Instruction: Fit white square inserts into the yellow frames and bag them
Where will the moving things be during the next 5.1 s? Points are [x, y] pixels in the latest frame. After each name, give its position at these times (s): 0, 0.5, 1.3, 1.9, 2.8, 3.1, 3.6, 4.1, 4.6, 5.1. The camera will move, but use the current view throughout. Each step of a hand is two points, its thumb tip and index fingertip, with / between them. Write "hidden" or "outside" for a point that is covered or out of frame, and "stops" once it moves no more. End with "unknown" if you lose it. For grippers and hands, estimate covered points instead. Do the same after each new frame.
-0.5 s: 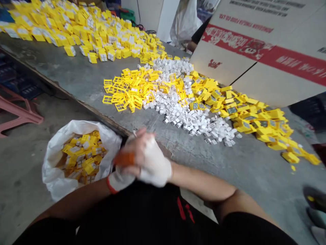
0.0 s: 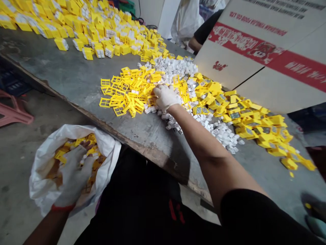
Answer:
yellow window frame: hidden [172, 165] [176, 169] [175, 171] [180, 178] [171, 168] [175, 176] [162, 165] [169, 174] [157, 166]
white square insert: hidden hidden hidden hidden [181, 171] [173, 164] [169, 163] [165, 162] [162, 162] [159, 163]
white square insert: hidden hidden hidden hidden hidden hidden [172, 167] [160, 161] [157, 162] [154, 162]
white square insert: hidden hidden hidden hidden hidden hidden hidden hidden [170, 177] [154, 169]
white square insert: hidden hidden hidden hidden hidden hidden hidden hidden [174, 156] [167, 147]
right hand: [153, 99]/[149, 97] [181, 169]/[175, 163] [201, 148]/[199, 140] [192, 148]/[189, 147] [182, 178]/[177, 171] [183, 146]/[183, 141] [174, 174]/[170, 167] [170, 140]/[173, 136] [173, 186]/[166, 177] [171, 148]/[162, 142]

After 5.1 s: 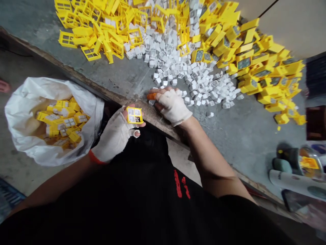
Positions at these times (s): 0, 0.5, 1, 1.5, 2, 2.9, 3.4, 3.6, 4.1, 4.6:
yellow window frame: [134, 116] [145, 115] [144, 107] [144, 107] [152, 120] [153, 126] [144, 127] [139, 123] hidden hidden
white square insert: [138, 112] [148, 110] [147, 104] [146, 104] [155, 117] hidden hidden hidden hidden hidden
white square insert: [131, 112] [142, 112] [141, 103] [140, 104] [149, 116] hidden hidden hidden hidden hidden
white square insert: [132, 118] [145, 120] [142, 110] [141, 111] [149, 123] hidden hidden hidden hidden hidden
white square insert: [151, 101] [149, 118] [153, 108] [151, 108] [158, 124] hidden hidden hidden hidden hidden
yellow plastic housing: hidden hidden [209, 51] [187, 81] [183, 113] [163, 125] [155, 125] [150, 123] hidden hidden
left hand: [130, 106]/[133, 107] [150, 113]/[144, 108] [151, 111]/[144, 102] [147, 102]/[139, 101] [153, 117]/[148, 113] [159, 121]/[156, 117] [158, 133]/[156, 117] [153, 124]/[150, 112] unknown
right hand: [156, 103]/[147, 98] [140, 125]/[144, 119] [200, 62]/[201, 56] [184, 85]/[187, 70] [184, 116]/[189, 104] [158, 140]/[158, 120] [162, 135]/[156, 115] [155, 131]/[150, 117] unknown

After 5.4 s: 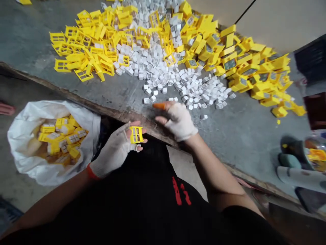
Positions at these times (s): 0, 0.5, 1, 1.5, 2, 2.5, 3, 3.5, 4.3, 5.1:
yellow window frame: [136, 135] [135, 130] [130, 129] [138, 127] [144, 131] [133, 126] [139, 130] [137, 130] [125, 121] [141, 116]
white square insert: hidden [141, 119] [126, 127] [134, 125] [142, 128] [130, 123] [135, 127] [134, 127] [121, 119] [139, 112]
white square insert: hidden hidden hidden [154, 121] [145, 135] [131, 129] [137, 134] [135, 134] [124, 125] [139, 119]
white square insert: hidden hidden hidden hidden hidden hidden [145, 125] [140, 127] [126, 117] [145, 112]
white square insert: hidden hidden hidden hidden hidden hidden hidden hidden [149, 94] [145, 118]
left hand: [134, 128]/[138, 125] [129, 124]/[135, 125] [123, 123]/[129, 125] [133, 121]/[135, 120] [142, 127]/[141, 123] [128, 121]/[129, 118] [135, 123]/[136, 122] [132, 123]/[133, 123] [119, 114]/[121, 114] [143, 111]/[140, 109]
right hand: [149, 121]/[147, 112] [137, 121]/[138, 115] [154, 100]/[152, 95] [154, 127]/[153, 118] [147, 142]/[143, 140] [161, 92]/[164, 90] [137, 131]/[145, 124] [139, 129]/[139, 128] [148, 97]/[147, 95] [158, 119]/[153, 114]

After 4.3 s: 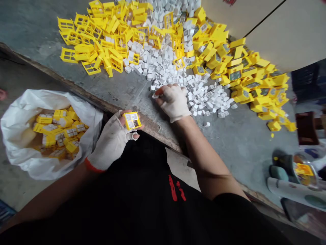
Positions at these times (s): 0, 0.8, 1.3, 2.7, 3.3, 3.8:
yellow window frame: [132, 121] [149, 117] [144, 115] [147, 134] [149, 136] [143, 137]
white square insert: [129, 118] [147, 113] [141, 112] hidden hidden hidden
white square insert: [131, 125] [147, 120] [142, 118] hidden hidden hidden
white square insert: [134, 117] [153, 114] [147, 112] hidden hidden hidden
white square insert: [155, 95] [153, 120] [148, 118] hidden hidden hidden
yellow plastic housing: hidden hidden hidden [160, 134] [160, 136] [148, 136]
left hand: [128, 114]/[128, 113] [153, 113]/[148, 110] [146, 109]/[141, 109] [148, 127]/[150, 124] [150, 130]/[152, 127] [153, 142]/[153, 127]
right hand: [155, 98]/[154, 95] [165, 123]/[159, 116] [190, 68]/[195, 64] [161, 147]/[159, 129] [163, 147]/[155, 130] [155, 149]/[148, 132]

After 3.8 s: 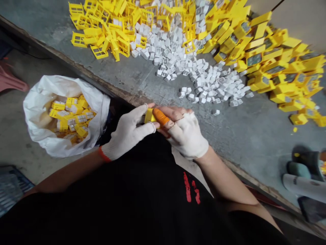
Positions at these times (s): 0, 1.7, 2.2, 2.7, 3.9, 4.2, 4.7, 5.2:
yellow window frame: hidden hidden [107, 45] [146, 109] [164, 118] [158, 118] [154, 115] [161, 117]
white square insert: hidden hidden hidden hidden [167, 122] [160, 122] [157, 119] [164, 122]
left hand: [157, 122]/[157, 109] [71, 104]/[69, 98] [100, 104]/[107, 95] unknown
right hand: [158, 128]/[152, 112] [110, 47]/[108, 48] [110, 45]/[105, 43] [146, 116]/[143, 114] [168, 124]/[167, 122] [164, 134]/[158, 124] [177, 95]/[177, 91] [179, 111]/[180, 106]

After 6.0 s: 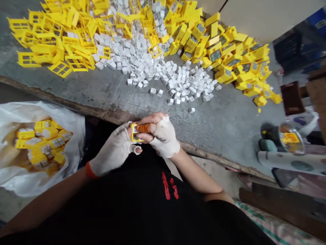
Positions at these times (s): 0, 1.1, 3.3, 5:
yellow window frame: [137, 133] [137, 128] [130, 118] [132, 139]
white square insert: [135, 129] [135, 124] [127, 115] hidden
white square insert: [153, 91] [142, 131] [126, 122] hidden
white square insert: [160, 93] [160, 93] [136, 114] hidden
yellow plastic housing: hidden hidden [158, 105] [142, 138]
left hand: [137, 125]/[136, 125] [135, 122]/[135, 120] [130, 115]/[126, 113] [133, 133]/[137, 128]
right hand: [136, 133]/[135, 129] [142, 137]/[141, 131] [152, 109]/[151, 94] [141, 151]/[131, 127]

